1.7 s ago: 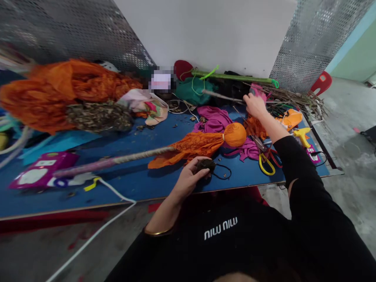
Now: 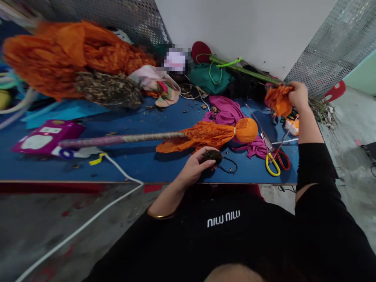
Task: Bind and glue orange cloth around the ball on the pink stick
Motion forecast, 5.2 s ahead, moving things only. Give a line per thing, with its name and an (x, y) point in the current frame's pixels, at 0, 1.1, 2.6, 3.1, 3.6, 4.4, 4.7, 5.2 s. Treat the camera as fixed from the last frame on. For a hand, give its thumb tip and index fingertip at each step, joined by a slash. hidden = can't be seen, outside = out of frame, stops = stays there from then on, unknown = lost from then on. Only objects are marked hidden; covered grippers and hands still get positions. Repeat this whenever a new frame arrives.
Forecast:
dark ball of thread: (213, 157) (232, 161) (281, 119) (261, 103) (263, 117) stops
orange cloth scrap: (278, 99) (256, 91) stops
length of black thread: hidden hidden (227, 160) (222, 160) (233, 161) (236, 153) (232, 152) (232, 159)
left hand: (217, 161)/(217, 154) (237, 169)/(234, 165) (217, 159)/(218, 162) (217, 158)/(218, 161) (233, 167)/(234, 169) (216, 157)/(216, 160) (212, 155)/(211, 162) (205, 157)/(206, 158)
right hand: (286, 100)/(280, 96) (230, 170)/(226, 154) (276, 122)/(278, 119) (262, 109)/(268, 102) (237, 177)/(234, 156) (257, 156)/(256, 158) (254, 154)/(254, 159) (261, 158)/(259, 151)

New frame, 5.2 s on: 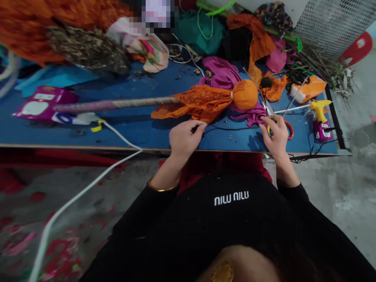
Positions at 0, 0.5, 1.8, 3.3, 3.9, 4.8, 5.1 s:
pink stick with ball wrapped in orange cloth: (166, 100) (166, 100) (172, 98) (174, 128) (172, 130) (171, 137) (169, 139)
yellow hot glue gun: (320, 108) (320, 106) (331, 127) (272, 114) (267, 121) (269, 122) (277, 118)
left hand: (203, 124)/(205, 127) (202, 129)/(204, 130) (215, 88)/(216, 89) (226, 115)/(222, 115) (219, 119)/(218, 120) (221, 126)/(219, 126) (223, 131)/(220, 131)
right hand: (262, 125)/(260, 118) (316, 116)/(323, 110) (324, 127)/(332, 121) (254, 120)/(266, 117) (249, 128)/(266, 123) (254, 128)/(268, 126) (266, 123)/(271, 123)

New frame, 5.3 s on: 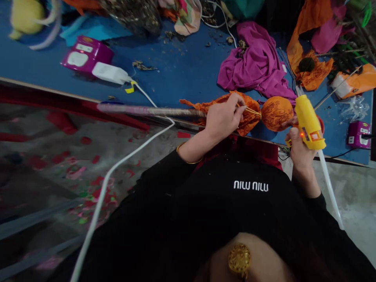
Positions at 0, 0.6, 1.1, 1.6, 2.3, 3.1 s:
pink stick with ball wrapped in orange cloth: (197, 113) (187, 112) (180, 111) (179, 112) stops
yellow hot glue gun: (308, 122) (283, 132) (274, 136) (273, 135) (261, 136) (260, 136)
left hand: (246, 106)/(243, 106) (240, 122)/(241, 119) (241, 127)/(237, 126) (238, 130)/(234, 129) stops
right hand: (289, 126)/(292, 123) (270, 141)/(278, 135) (260, 141)/(276, 142) (259, 140)/(278, 141) (248, 142)/(268, 142) (247, 142)/(266, 141)

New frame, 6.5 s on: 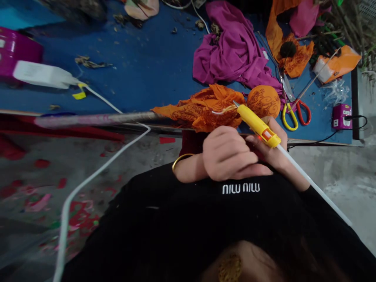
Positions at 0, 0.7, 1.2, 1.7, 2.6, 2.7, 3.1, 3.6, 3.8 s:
yellow hot glue gun: (257, 125) (268, 106) hidden hidden (269, 107) (265, 107) (268, 109) (263, 106) (266, 107)
left hand: (265, 168)/(249, 158) (273, 140)/(264, 134) (265, 126)/(266, 131) (265, 124)/(266, 134) (265, 130)/(265, 133) (265, 130)/(264, 134) (263, 130)/(264, 139) (261, 129)/(258, 138) (261, 129)/(260, 134)
right hand: (244, 135)/(257, 133) (259, 121)/(254, 112) unknown

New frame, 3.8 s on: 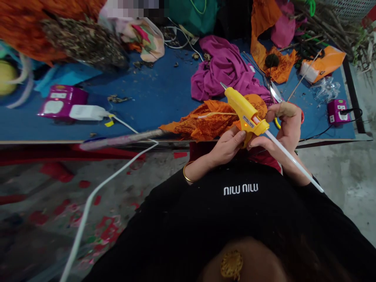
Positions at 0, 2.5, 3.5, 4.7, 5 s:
pink stick with ball wrapped in orange cloth: (167, 130) (167, 130) (161, 129) stops
yellow hot glue gun: (246, 111) (252, 114) (252, 122) (243, 129) (246, 129)
left hand: (244, 131)/(249, 137) (254, 139)/(262, 136) (217, 126)/(220, 128) stops
right hand: (250, 137)/(269, 108) (254, 122)/(249, 118) (247, 132)/(250, 135) (236, 140)/(244, 134) (239, 139)/(247, 134)

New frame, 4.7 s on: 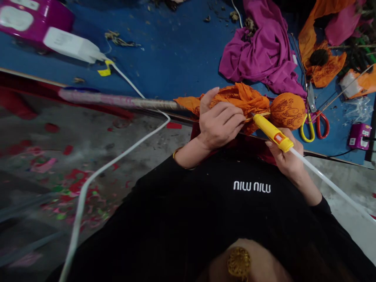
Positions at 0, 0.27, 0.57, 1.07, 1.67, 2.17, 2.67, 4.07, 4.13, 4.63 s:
pink stick with ball wrapped in orange cloth: (181, 105) (180, 104) (180, 105) (182, 105) (181, 105) (181, 104) (181, 105) (190, 109) stops
yellow hot glue gun: (273, 132) (276, 132) (279, 133) (286, 133) (283, 132) (283, 132) (288, 133) (282, 130) (282, 128) (281, 127)
left hand: (245, 121)/(242, 122) (245, 121)/(243, 122) (245, 120)/(243, 122) (242, 120)/(242, 122) (243, 122)/(243, 122) (243, 122)/(244, 122) (245, 123)/(243, 123) (287, 145)/(280, 131) (287, 143)/(279, 130) (286, 141)/(277, 129)
right hand: (265, 143)/(268, 136) (267, 142)/(272, 137) (271, 142)/(274, 137) (276, 142)/(278, 136) (274, 142)/(275, 134) (274, 141)/(276, 134) (278, 142)/(279, 136) (284, 158)/(281, 118) (282, 160)/(288, 118) (304, 150)/(308, 148)

